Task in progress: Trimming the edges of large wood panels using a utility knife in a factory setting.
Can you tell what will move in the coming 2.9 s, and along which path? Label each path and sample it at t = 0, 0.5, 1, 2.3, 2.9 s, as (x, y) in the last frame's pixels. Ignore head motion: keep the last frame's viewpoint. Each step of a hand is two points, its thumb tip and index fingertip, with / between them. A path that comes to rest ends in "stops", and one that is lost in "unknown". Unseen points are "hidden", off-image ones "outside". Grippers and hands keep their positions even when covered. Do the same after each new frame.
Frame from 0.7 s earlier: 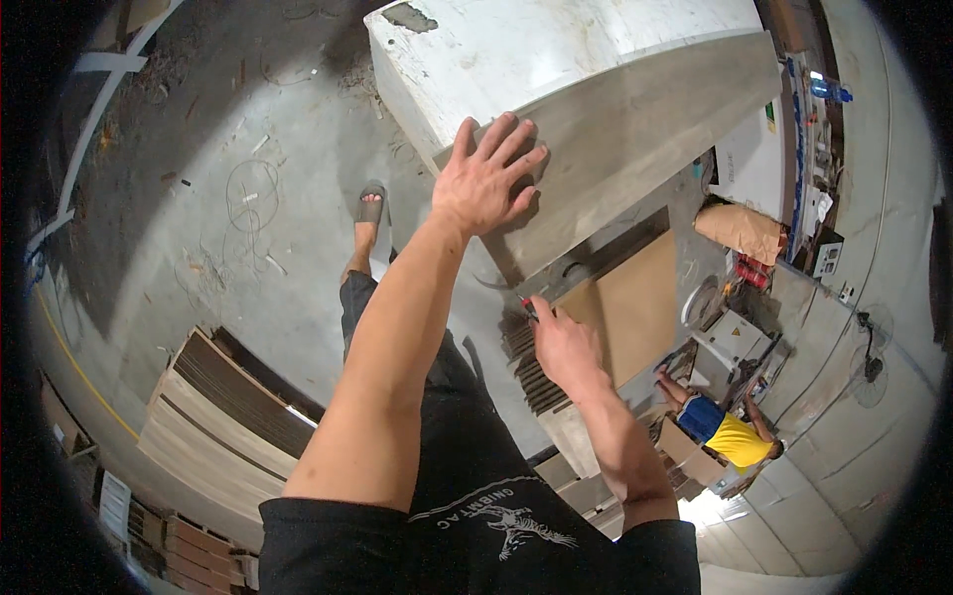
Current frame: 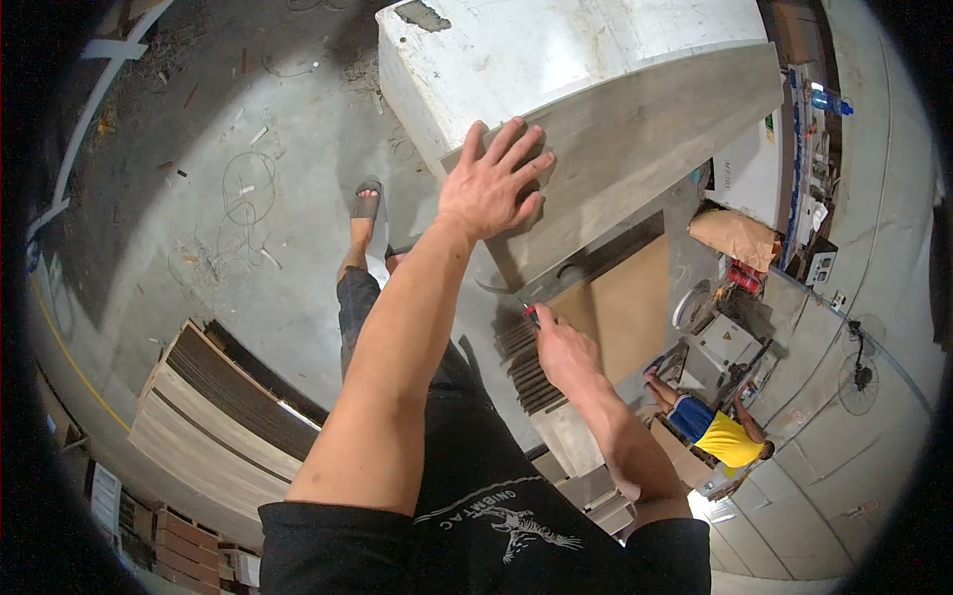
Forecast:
red and black utility knife: (532, 315) (527, 333) (490, 266) (517, 257) (500, 261)
left hand: (538, 193)/(549, 154) (529, 196)/(545, 154) (555, 210)/(573, 174) (525, 168)/(540, 132) (514, 142)/(527, 103)
right hand: (541, 332)/(542, 308) (531, 345)/(537, 332) (515, 282)/(515, 286) (510, 258)/(503, 254) (500, 260)/(496, 256)

